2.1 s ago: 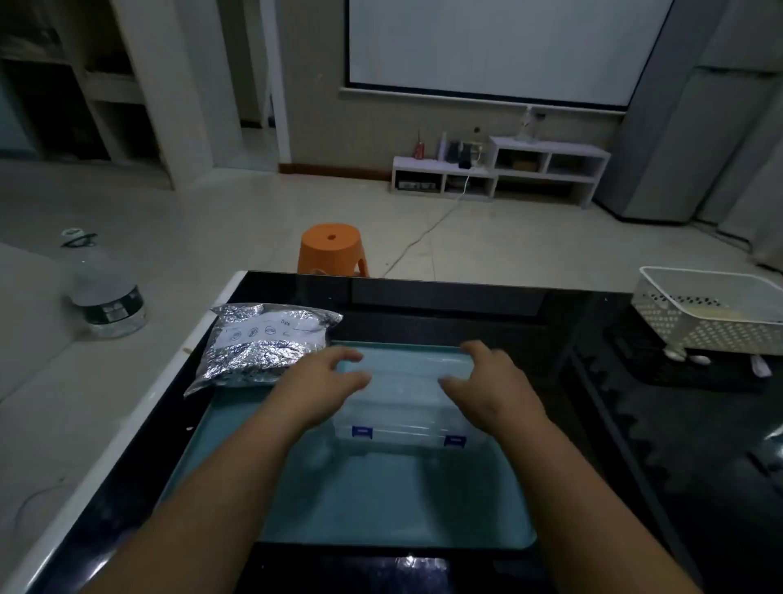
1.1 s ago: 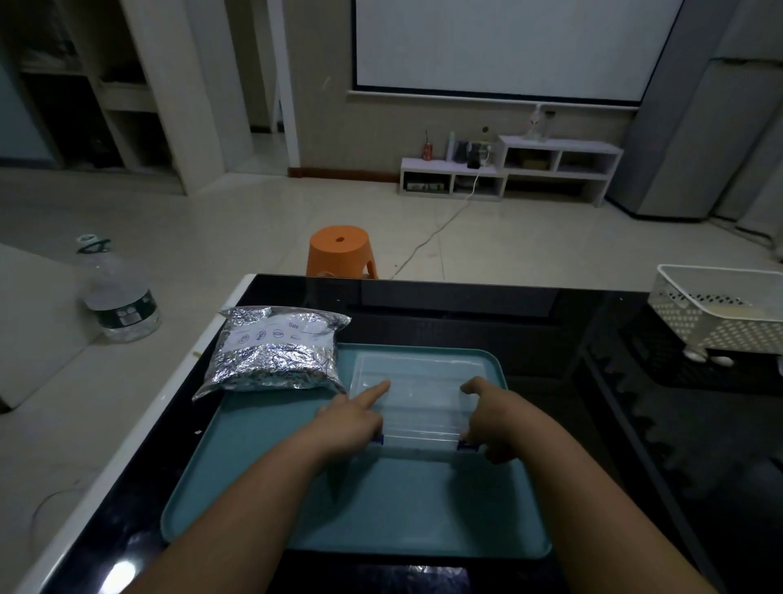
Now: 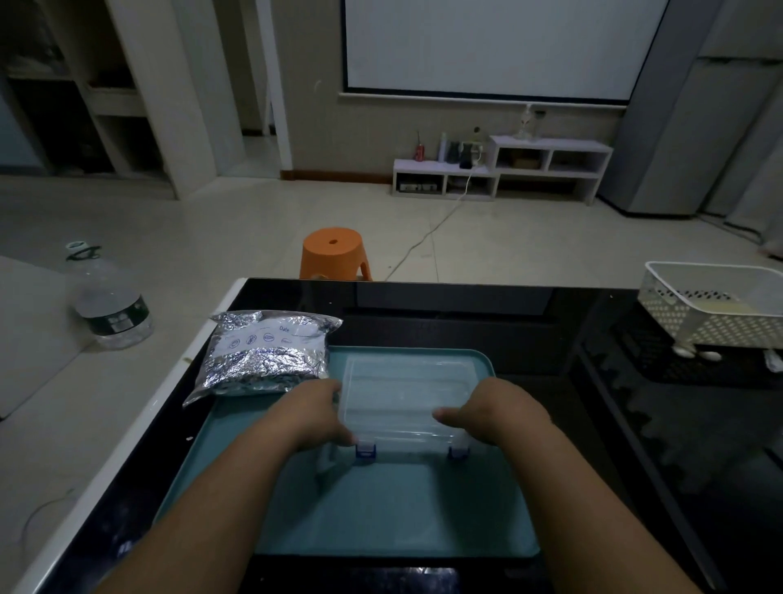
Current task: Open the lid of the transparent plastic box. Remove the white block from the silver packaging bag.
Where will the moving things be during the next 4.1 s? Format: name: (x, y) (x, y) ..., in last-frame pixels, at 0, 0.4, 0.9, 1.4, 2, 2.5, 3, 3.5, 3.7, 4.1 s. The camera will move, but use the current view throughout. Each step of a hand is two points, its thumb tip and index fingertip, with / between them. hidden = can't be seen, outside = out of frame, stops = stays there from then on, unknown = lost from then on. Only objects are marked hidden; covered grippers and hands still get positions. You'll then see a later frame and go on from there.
transparent plastic box with blue latches: (409, 403) (410, 402) (410, 389) (383, 423) stops
silver foil zip bag: (266, 353) (266, 353) (266, 353) (266, 353) (273, 355) (275, 353) (320, 300) (379, 350) (379, 358) (386, 365)
left hand: (354, 442)/(350, 401) (356, 389)/(349, 361) (353, 349)/(330, 293) (293, 388)/(303, 333) (280, 354)/(262, 331) (289, 374)/(222, 313) (319, 334)/(252, 250) (323, 310)/(325, 304) (316, 318)/(323, 315) (309, 312)/(318, 316)
right hand: (434, 409)/(477, 415) (458, 339)/(473, 365) (483, 309)/(504, 278) (417, 405)/(411, 381) (412, 396)/(416, 382) (383, 402)/(383, 379) (406, 334)/(404, 345) (419, 339)/(428, 334) (415, 343)/(425, 336) (420, 344)/(437, 330)

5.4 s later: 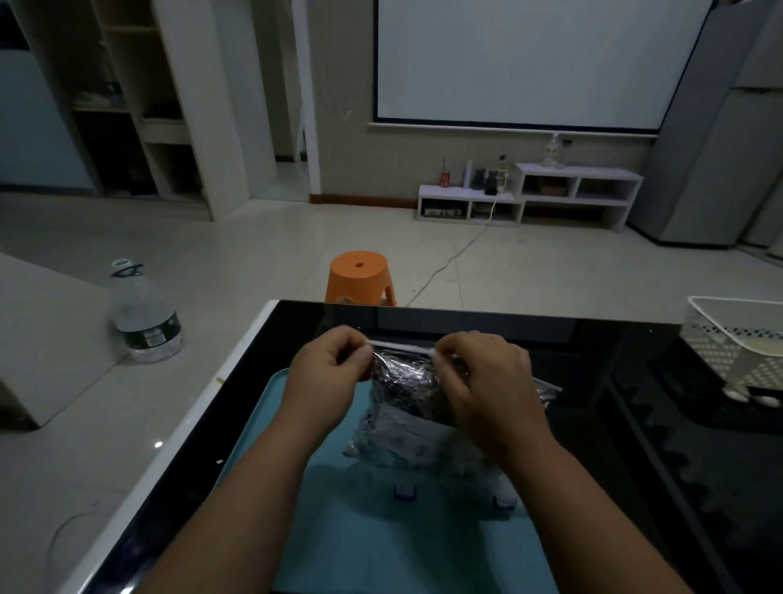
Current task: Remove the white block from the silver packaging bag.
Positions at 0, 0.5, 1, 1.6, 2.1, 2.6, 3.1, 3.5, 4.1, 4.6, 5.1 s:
silver foil zip bag: (418, 410) (393, 395) (381, 377) (358, 365) (325, 372) (316, 377) (309, 376) (304, 373) (303, 363) (308, 362) (311, 360)
loose pile of white cotton pads: hidden hidden hidden hidden hidden hidden hidden hidden (251, 443) (260, 447) (234, 455)
left hand: (366, 347)/(373, 357) (304, 328)/(316, 332) (293, 327)/(304, 327) (276, 338)/(278, 358) (285, 352)/(305, 372) (265, 402)/(288, 344) (275, 339)/(284, 332) (274, 335)/(280, 335) (259, 330)/(276, 341) (273, 371)/(275, 355) (263, 382)/(265, 360)
right hand: (435, 351)/(433, 355) (489, 338)/(488, 349) (424, 386)/(437, 363) (432, 346)/(423, 350) (394, 387)/(379, 390) (376, 355)/(372, 371) (355, 360)/(364, 352) (359, 359)/(355, 367) (345, 389)/(348, 391) (355, 392)/(355, 398) (377, 393)/(381, 368)

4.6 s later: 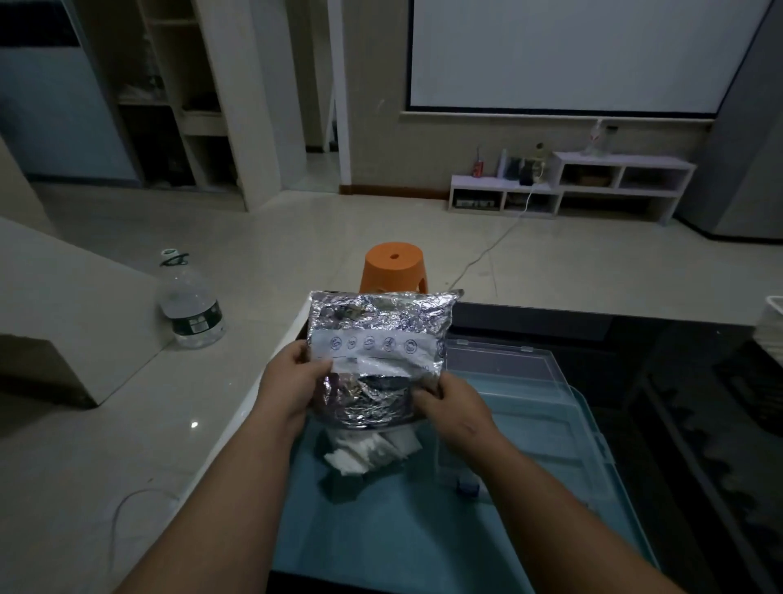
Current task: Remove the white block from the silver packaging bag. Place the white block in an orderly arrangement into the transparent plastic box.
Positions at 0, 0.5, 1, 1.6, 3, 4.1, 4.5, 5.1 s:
silver foil zip bag: (377, 356) (378, 354) (385, 365) (375, 373) stops
stack of white cotton pads: hidden (395, 431) (395, 431) (389, 438) (459, 373) (475, 387) (471, 377) (457, 382)
loose pile of white cotton pads: (371, 448) (346, 448) stops
left hand: (332, 364)/(333, 348) (321, 374)/(323, 352) (349, 381)/(371, 377) (356, 412)/(373, 418) (443, 366)/(437, 350) (467, 364)/(456, 353) (455, 380)/(443, 347) (457, 350)/(471, 358)
right hand: (414, 388)/(414, 394) (437, 389)/(439, 364) (425, 394)/(420, 391) (391, 438)/(402, 414) (474, 375)/(495, 371) (483, 385)/(479, 382) (472, 383)/(492, 366) (469, 384)/(470, 383)

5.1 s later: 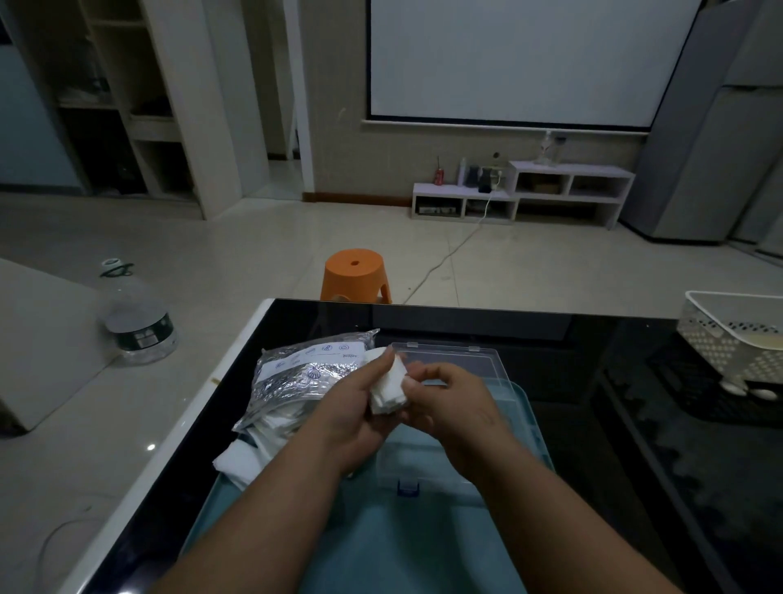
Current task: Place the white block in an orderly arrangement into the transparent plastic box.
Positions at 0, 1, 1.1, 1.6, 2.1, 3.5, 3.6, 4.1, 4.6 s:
stack of white cotton pads: (388, 382) (395, 388) (395, 388) (401, 395) (379, 389) (404, 412) (406, 417) (406, 428) (403, 438)
left hand: (391, 351)/(408, 358) (417, 382)/(414, 344) (421, 385)/(416, 346) (419, 408)/(426, 371) (384, 385)/(382, 383) (389, 402)/(390, 388) (389, 408)/(394, 399) (387, 422)/(399, 414) (390, 409)/(399, 407)
right hand: (404, 384)/(404, 382) (384, 421)/(404, 323) (380, 422)/(406, 321) (378, 429)/(401, 321) (448, 431)/(438, 418) (415, 411)/(418, 411) (414, 415)/(416, 414) (419, 422)/(408, 425) (428, 407)/(410, 406)

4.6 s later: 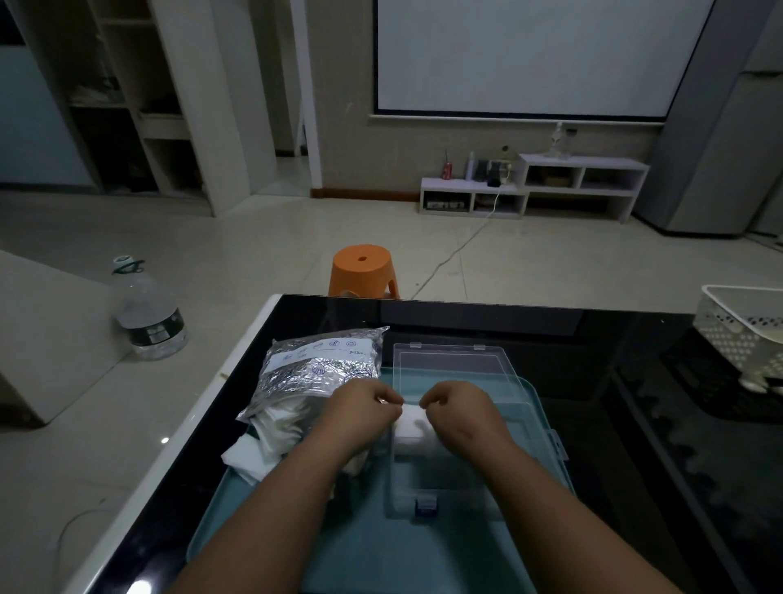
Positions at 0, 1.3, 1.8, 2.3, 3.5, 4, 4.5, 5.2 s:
stack of white cotton pads: hidden (311, 466) (331, 437) (365, 400) (405, 388) (395, 386) stops
left hand: (396, 405)/(406, 404) (317, 465)/(310, 441) (340, 443)/(318, 422) (363, 405)/(361, 387) (392, 405)/(393, 360) (397, 353)/(411, 365) (393, 347)/(410, 361) (395, 354)/(418, 363)
right hand: (435, 404)/(417, 403) (386, 429)/(375, 428) (397, 413)/(388, 412) (399, 380)/(390, 391) (414, 386)/(425, 371) (409, 381)/(425, 379) (407, 394)/(420, 379) (402, 394)/(410, 385)

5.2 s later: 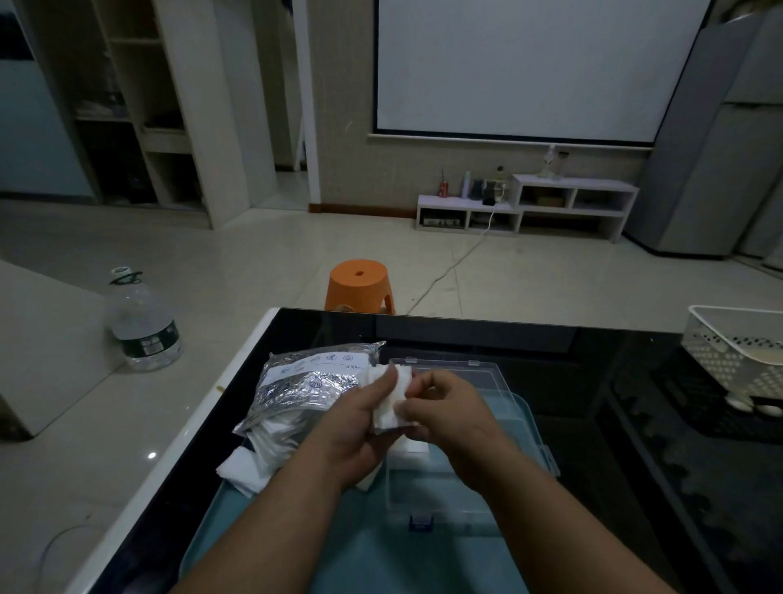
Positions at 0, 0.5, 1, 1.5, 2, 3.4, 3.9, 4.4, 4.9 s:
stack of white cotton pads: (391, 397) (387, 401) (393, 403) (394, 402) (400, 401) (400, 404) (408, 411) (425, 393) (441, 420)
left hand: (393, 368)/(414, 377) (419, 410)/(417, 375) (425, 401)/(422, 363) (425, 409)/(422, 366) (416, 429)/(422, 375) (422, 426)/(433, 383) (416, 417)/(430, 404) (429, 400)/(402, 372) (429, 414)/(429, 413)
right hand: (399, 407)/(407, 398) (375, 444)/(395, 339) (383, 430)/(399, 332) (381, 436)/(408, 327) (381, 448)/(405, 328) (384, 434)/(401, 332) (387, 446)/(401, 341) (440, 390)/(453, 379) (448, 415)/(448, 413)

